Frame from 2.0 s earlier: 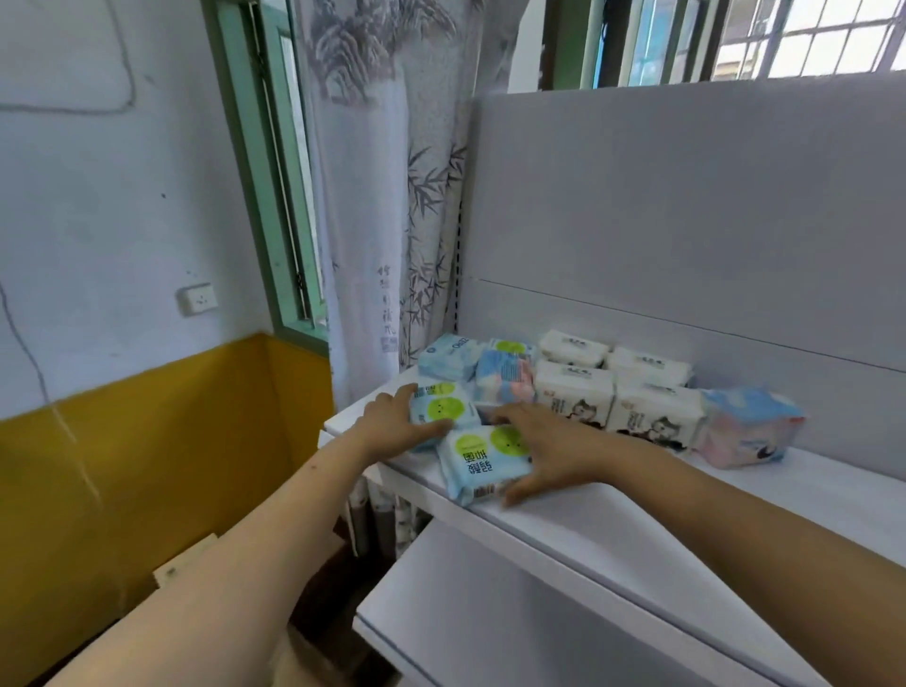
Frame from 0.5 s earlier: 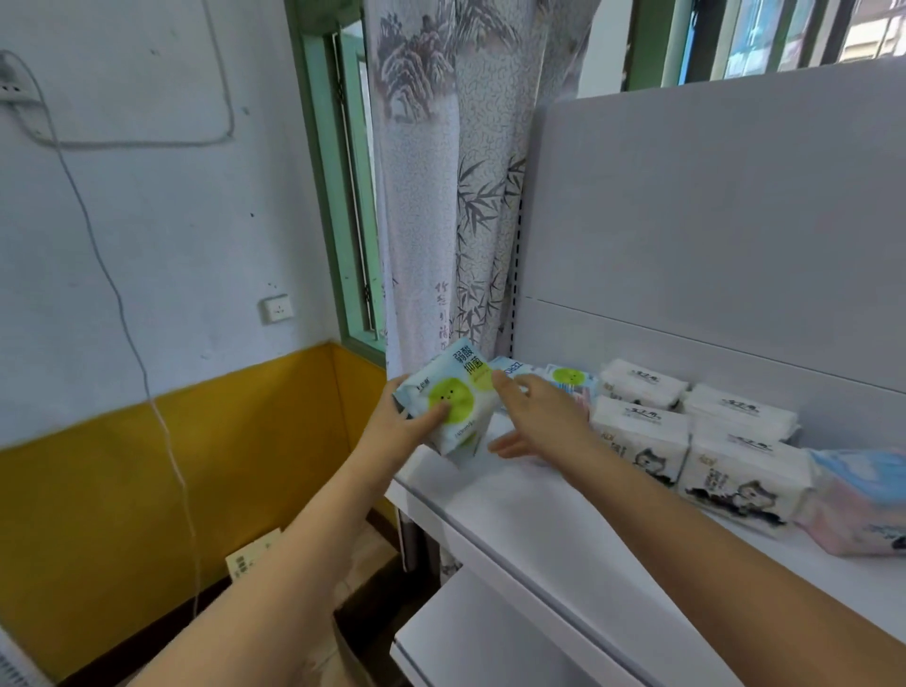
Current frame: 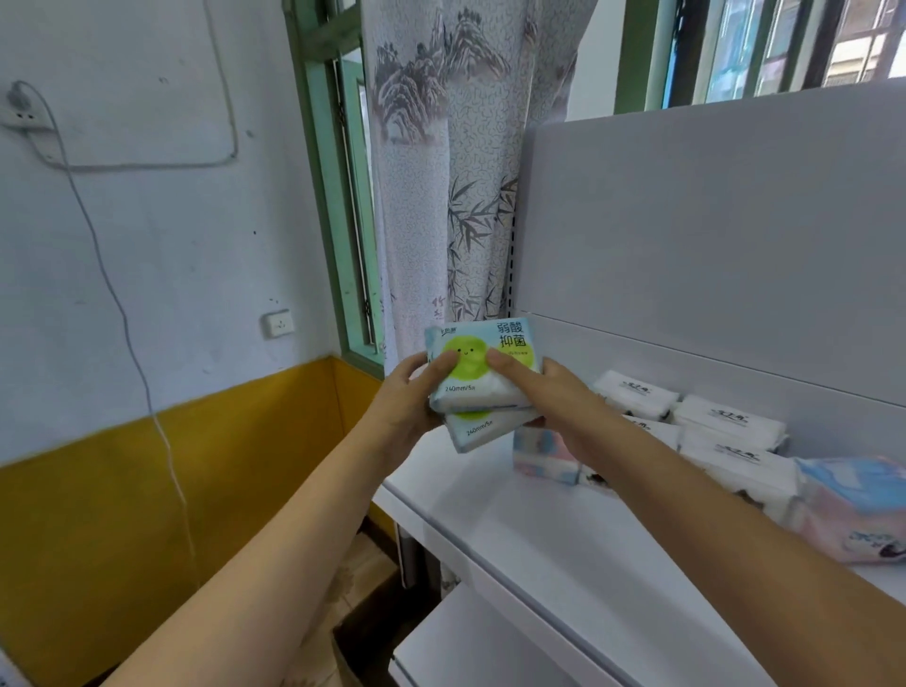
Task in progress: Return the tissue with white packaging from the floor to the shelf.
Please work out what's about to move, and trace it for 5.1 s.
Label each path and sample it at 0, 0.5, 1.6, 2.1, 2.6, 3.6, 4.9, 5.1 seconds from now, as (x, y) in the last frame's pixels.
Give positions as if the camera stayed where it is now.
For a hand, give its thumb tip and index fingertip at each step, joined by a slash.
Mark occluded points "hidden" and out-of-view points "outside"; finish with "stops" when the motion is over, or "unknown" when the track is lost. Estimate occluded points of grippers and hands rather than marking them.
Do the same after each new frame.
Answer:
light blue tissue pack with green circles: (483, 363) (516, 363) outside hidden hidden outside hidden hidden
left hand: (456, 355)/(457, 356) (472, 325)/(502, 359) outside unknown
right hand: (481, 351)/(491, 366) (514, 355)/(512, 359) outside unknown

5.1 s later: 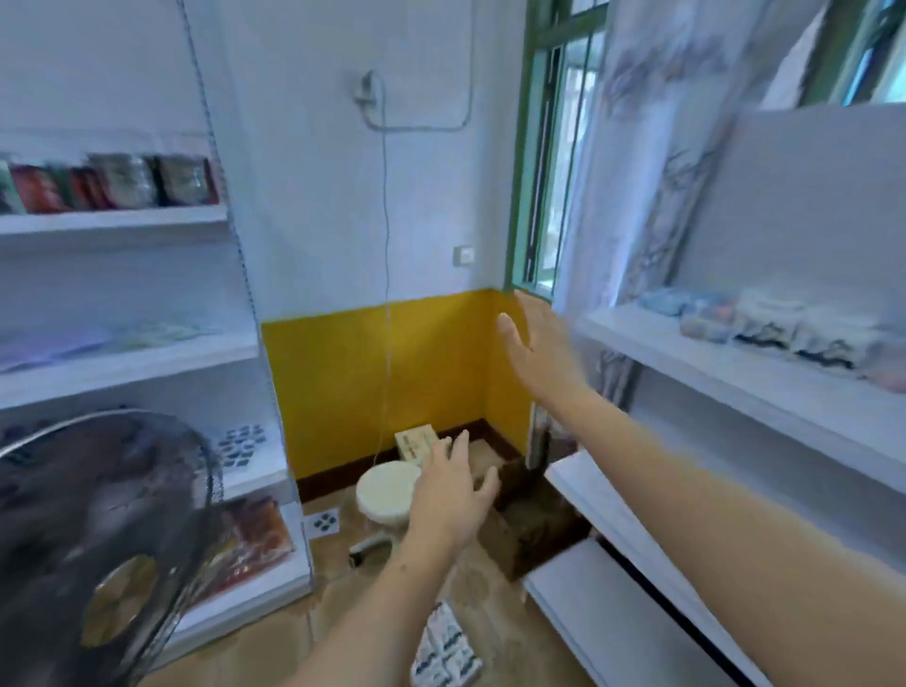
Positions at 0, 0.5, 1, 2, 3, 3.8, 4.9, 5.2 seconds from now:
white tissue pack with cat drawing: (767, 320) (777, 308) (783, 300) (807, 260) (802, 259) (582, 330) (434, 618) (421, 610)
white tissue pack with cat drawing: (835, 337) (835, 337) (834, 333) (871, 301) (833, 280) (592, 345) (482, 595) (455, 598)
left hand: (493, 459)/(462, 427) (720, 340)/(691, 314) (771, 317)/(761, 289) (810, 265)/(780, 246) (810, 249)/(784, 259) (559, 330)/(523, 341) (432, 627)/(428, 637) (419, 612)/(412, 628)
right hand: (499, 311)/(517, 287) (791, 270)/(797, 256) (847, 316)/(880, 297) (879, 297)/outside (863, 260)/(837, 270) (587, 333)/(577, 343) (477, 583)/(481, 592) (450, 588)/(458, 601)

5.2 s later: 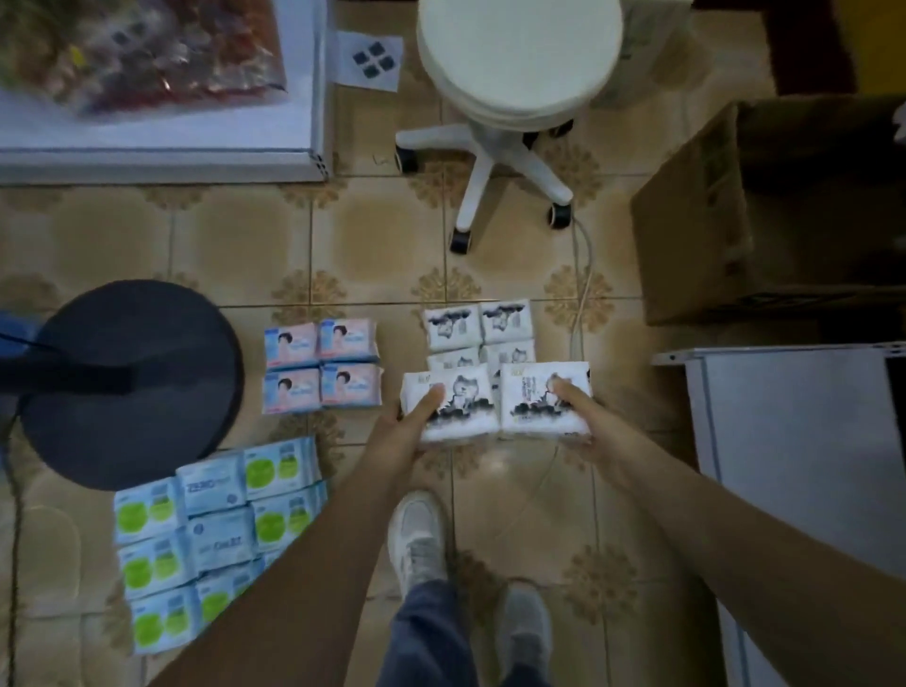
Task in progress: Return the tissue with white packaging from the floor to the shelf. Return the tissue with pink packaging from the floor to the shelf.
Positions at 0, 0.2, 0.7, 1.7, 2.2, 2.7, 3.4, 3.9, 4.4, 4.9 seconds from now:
white tissue pack with cat drawing: (450, 402) (456, 355) (454, 322) hidden hidden hidden hidden hidden hidden hidden
white tissue pack with cat drawing: (545, 398) (534, 345) (511, 314) stops
left hand: (448, 387)/(430, 386) (459, 337)/(436, 341) (448, 315)/(443, 320) unknown
right hand: (543, 379)/(547, 386) (535, 331)/(541, 337) (519, 302)/(518, 311) unknown

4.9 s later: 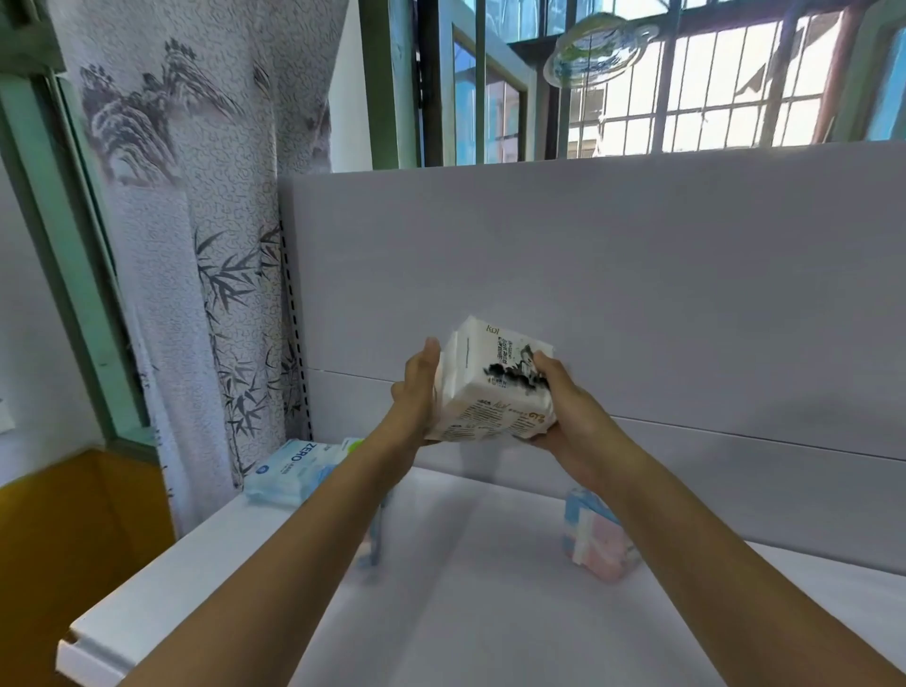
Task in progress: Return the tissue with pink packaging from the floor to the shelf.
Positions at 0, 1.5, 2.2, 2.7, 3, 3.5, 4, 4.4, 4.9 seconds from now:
white tissue pack with cat drawing: (443, 390) hidden outside outside outside outside stops
white tissue pack with cat drawing: (498, 380) outside outside outside outside stops
right hand: (533, 356)/(504, 364) outside outside outside outside outside outside outside outside

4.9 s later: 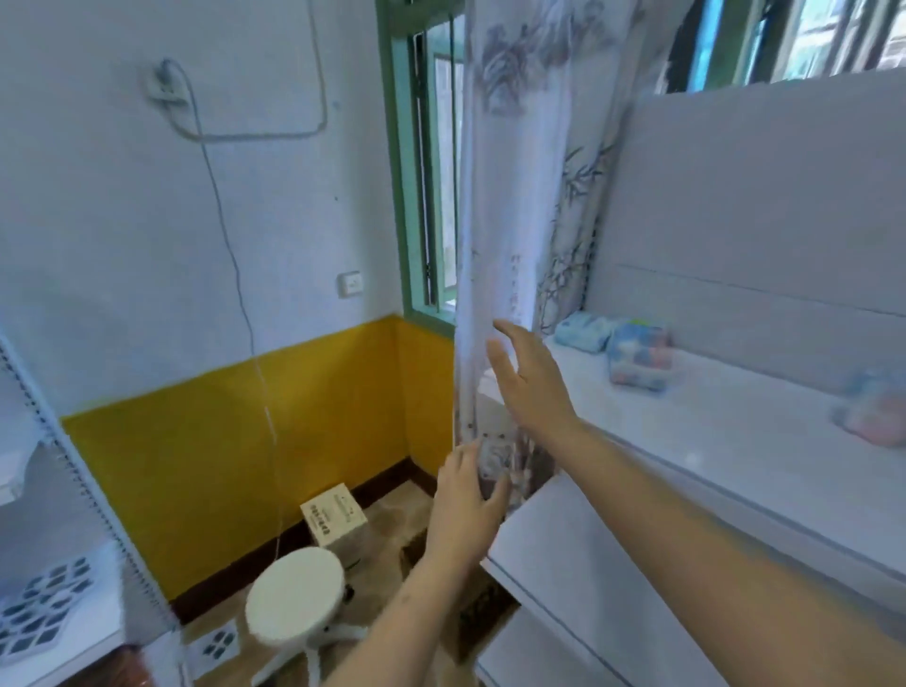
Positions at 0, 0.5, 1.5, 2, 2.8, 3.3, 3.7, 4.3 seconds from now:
pink and blue tissue pack: (875, 408) (875, 408) (886, 371) (796, 365) (808, 355) (702, 368) (533, 455) outside
pink and blue tissue pack: (640, 357) (640, 357) (640, 357) (644, 343) (741, 334) (611, 380) (463, 539) outside
left hand: (508, 462)/(482, 427) (751, 390)/(723, 359) outside (686, 345)/(630, 328) (758, 311)/(750, 321) (633, 392)/(619, 382) (486, 569)/(452, 557) outside
right hand: (489, 339)/(493, 319) (824, 306)/(809, 296) outside (873, 359)/(851, 356) (903, 330)/(851, 314) (784, 345)/(749, 341) (594, 446)/(573, 442) outside

